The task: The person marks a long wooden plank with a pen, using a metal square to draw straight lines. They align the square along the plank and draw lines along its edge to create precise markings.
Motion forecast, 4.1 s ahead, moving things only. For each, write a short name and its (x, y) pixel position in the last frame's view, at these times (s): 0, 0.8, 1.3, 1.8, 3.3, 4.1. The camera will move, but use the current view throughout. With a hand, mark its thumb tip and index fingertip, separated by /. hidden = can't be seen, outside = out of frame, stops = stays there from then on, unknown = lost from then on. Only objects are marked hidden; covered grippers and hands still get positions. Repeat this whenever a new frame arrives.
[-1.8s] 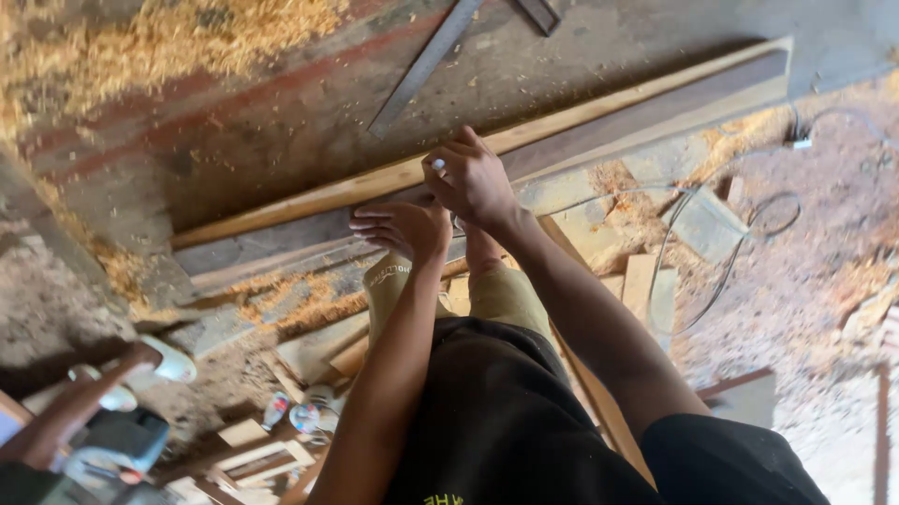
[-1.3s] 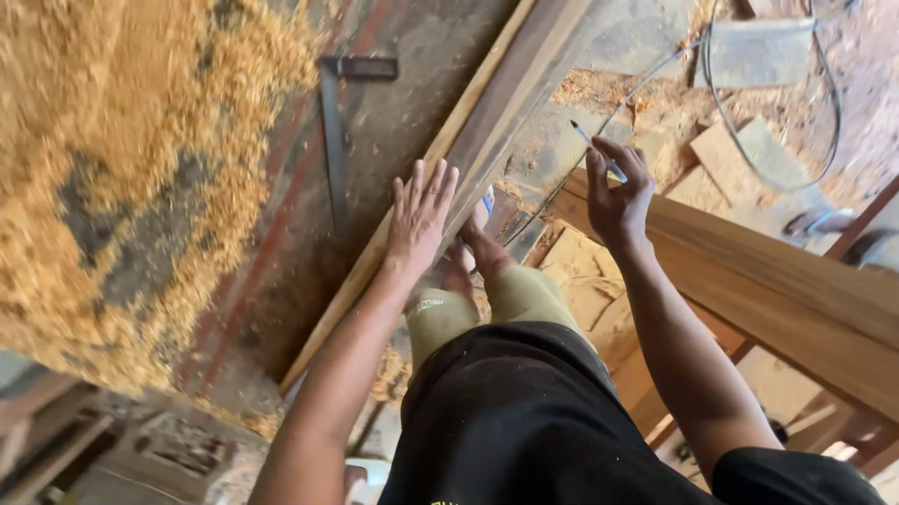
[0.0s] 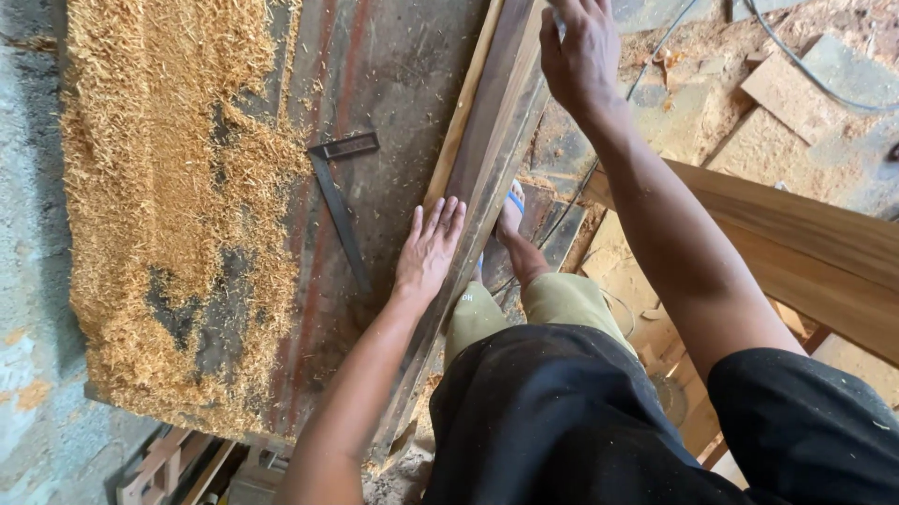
ballpoint pen: (555, 17) (474, 274) (457, 334) (473, 369) (383, 474) hidden
left hand: (440, 247)/(462, 205) (436, 261)/(464, 209) (442, 260)/(468, 209) (443, 250)/(470, 214) (391, 366)/(414, 350) (391, 367)/(415, 350)
right hand: (552, 11)/(546, 10) (470, 274)/(468, 265) (451, 339)/(452, 328) (468, 371)/(469, 362) (380, 480)/(375, 469) (378, 476)/(379, 467)

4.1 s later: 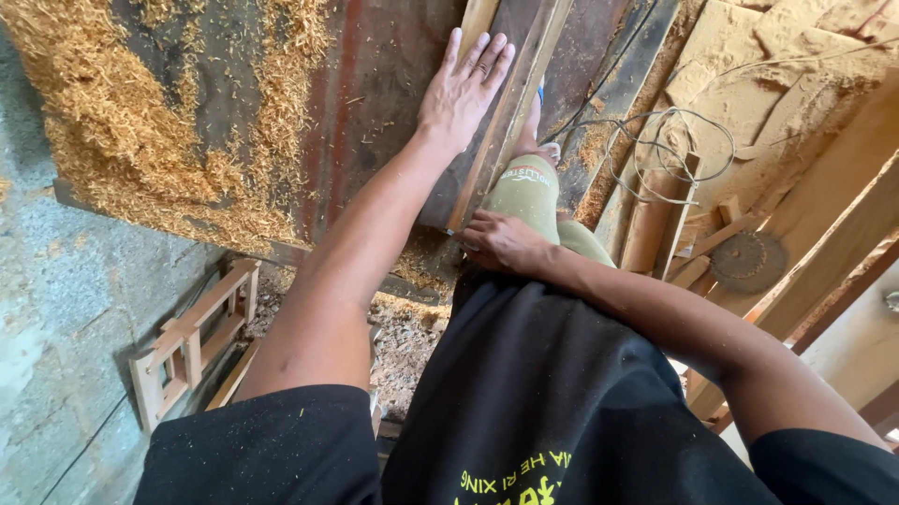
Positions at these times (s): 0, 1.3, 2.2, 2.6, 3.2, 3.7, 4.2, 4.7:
ballpoint pen: hidden (574, 10) outside outside hidden hidden hidden hidden
left hand: (470, 102)/(512, 46) (470, 99)/(510, 47) (502, 90)/(525, 32) outside outside outside outside outside
right hand: (462, 249)/(461, 240) (565, 5)/(560, 12) outside outside unknown

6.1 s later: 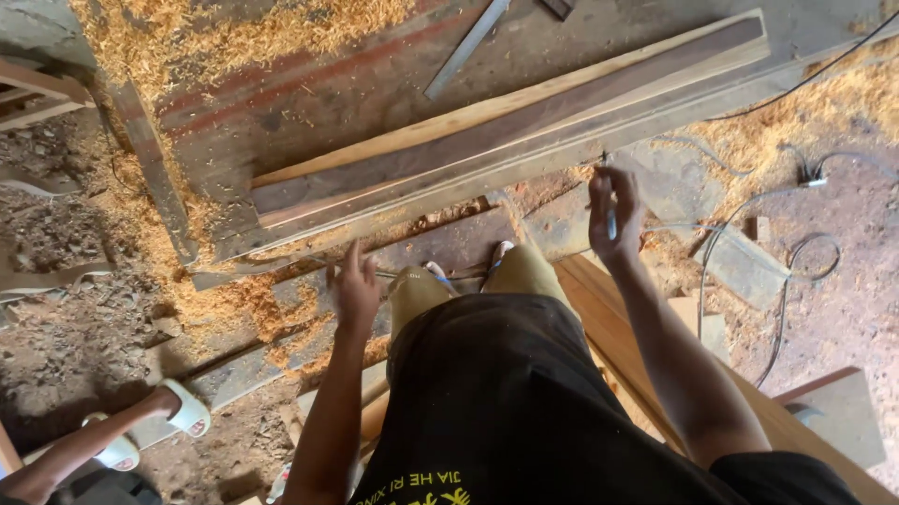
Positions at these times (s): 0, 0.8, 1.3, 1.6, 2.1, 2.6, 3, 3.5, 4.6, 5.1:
ballpoint pen: (610, 203) (513, 218) (481, 210) (473, 208) (472, 206) (471, 206) (484, 212) (509, 199) stops
left hand: (375, 258)/(356, 238) (422, 199)/(406, 178) (421, 194)/(414, 184) (417, 191)/(412, 184) (416, 192)/(411, 185) (416, 193)/(412, 188) stops
right hand: (597, 180)/(593, 172) (494, 208)/(497, 205) (460, 198)/(469, 201) (451, 195)/(461, 199) (450, 191)/(460, 197) (449, 192)/(460, 199) (463, 200)/(476, 203) (489, 185)/(502, 192) stops

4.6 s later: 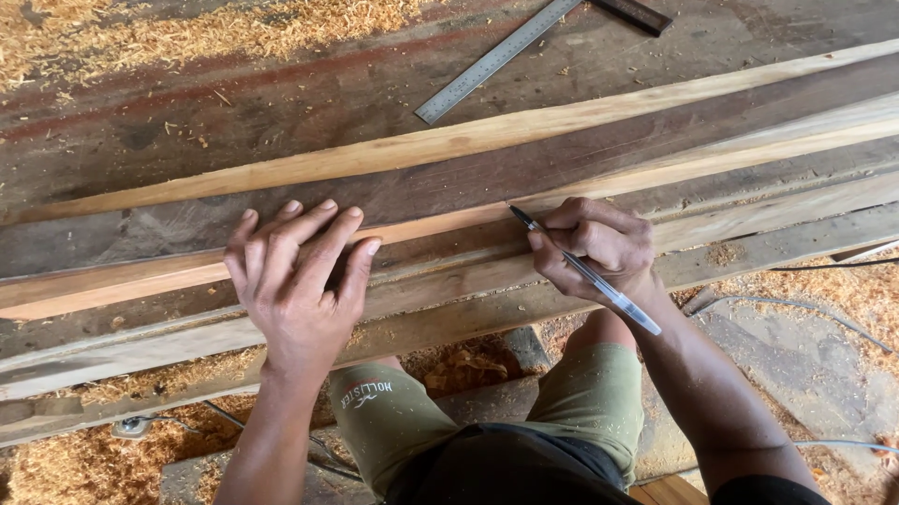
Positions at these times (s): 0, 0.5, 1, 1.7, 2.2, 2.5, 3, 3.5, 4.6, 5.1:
ballpoint pen: (584, 269) (583, 273) (614, 268) (618, 266) (621, 264) (654, 239) outside (885, 357) outside hidden
dark curved wooden template: (449, 184) (449, 184) (449, 184) (449, 184) (449, 184) (449, 184) (511, 156) (356, 69) stops
long light wooden plank: (444, 156) (444, 156) (444, 156) (444, 156) (444, 156) (444, 156) (444, 156) (444, 156) (444, 156) (566, 149)
metal try square: (525, 35) (525, 35) (525, 35) (525, 35) (525, 35) (525, 35) (525, 35) (525, 35) (769, 1) outside
left hand: (371, 234)/(357, 217) (373, 236)/(356, 219) (371, 237)/(354, 220) (377, 238)/(355, 218) (372, 238)/(349, 215) (371, 237)/(319, 186) (375, 119)/(317, 76) (418, 39)/(398, 8) outside (393, 227)/(397, 84)
right hand: (535, 231)/(578, 258) (533, 232)/(573, 257) (560, 229)/(601, 254) (561, 228)/(588, 247) (561, 233)/(595, 259) (607, 205)/(623, 219) outside (866, 306)/(852, 275) outside unknown

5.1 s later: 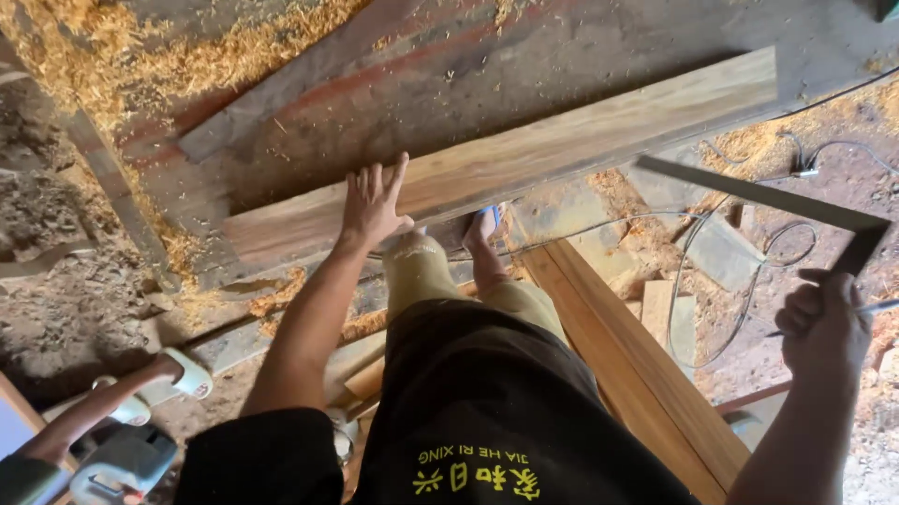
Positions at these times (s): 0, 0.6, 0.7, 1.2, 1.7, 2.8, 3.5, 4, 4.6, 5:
ballpoint pen: (837, 317) (597, 327) (564, 313) (410, 227) (471, 216) (423, 203) (406, 178) (400, 163) (402, 180) (421, 194)
long light wooden plank: (499, 161) (499, 138) (501, 139) (516, 154) stops
metal try square: (801, 205) (606, 251) (585, 247) (449, 218) (394, 193) (406, 194) stops
left hand: (412, 227)/(403, 154) (389, 185)/(376, 150) (383, 178)/(375, 160) (394, 207)/(391, 216) (347, 149)/(343, 140) (363, 159)/(359, 138) (363, 161)/(359, 139) (362, 157)/(357, 138) stops
right hand: (823, 271)/(800, 280) (615, 291)/(586, 283) (569, 272)/(550, 270) (389, 230)/(401, 230) (446, 224)/(445, 228) (422, 207)/(420, 202) (408, 187)/(406, 175) (400, 170)/(396, 160) (401, 187)/(396, 180) (419, 198)/(414, 192)

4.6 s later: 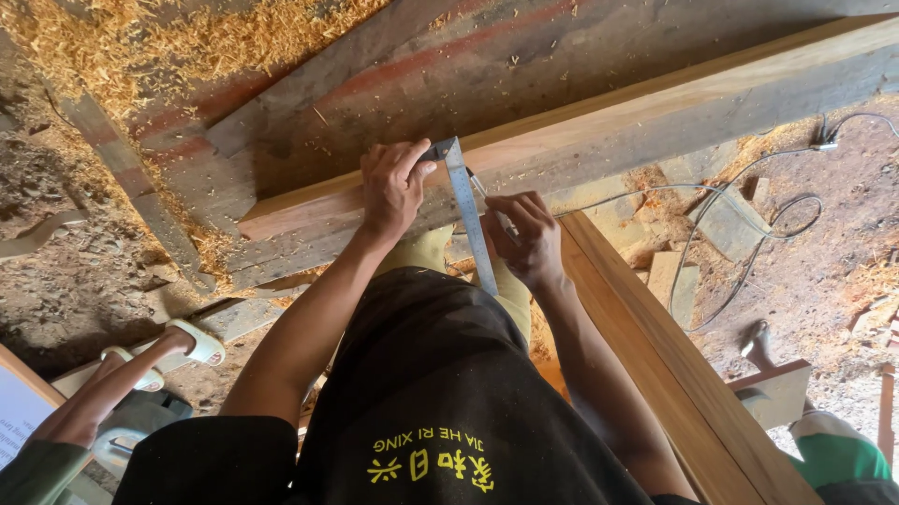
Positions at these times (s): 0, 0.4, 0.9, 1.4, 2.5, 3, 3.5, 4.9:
ballpoint pen: (492, 203) (514, 221) (557, 204) (558, 185) (552, 172) (563, 205) (581, 188) (572, 166)
metal try square: (464, 192) (464, 195) (512, 182) (516, 180) (518, 180) (518, 180) (530, 175) (534, 174)
left hand: (433, 164)/(428, 143) (436, 163)/(429, 144) (484, 147)/(477, 129) (487, 151)/(483, 127) (489, 151)/(485, 127) (487, 149)/(483, 127) (503, 145)/(499, 123) (506, 146)/(502, 121)
right hand: (489, 210)/(486, 204) (510, 224)/(507, 219) (554, 211)/(557, 203) (551, 193)/(555, 182) (545, 179)/(546, 169) (561, 206)/(558, 201) (579, 194)/(580, 186) (570, 173)/(569, 163)

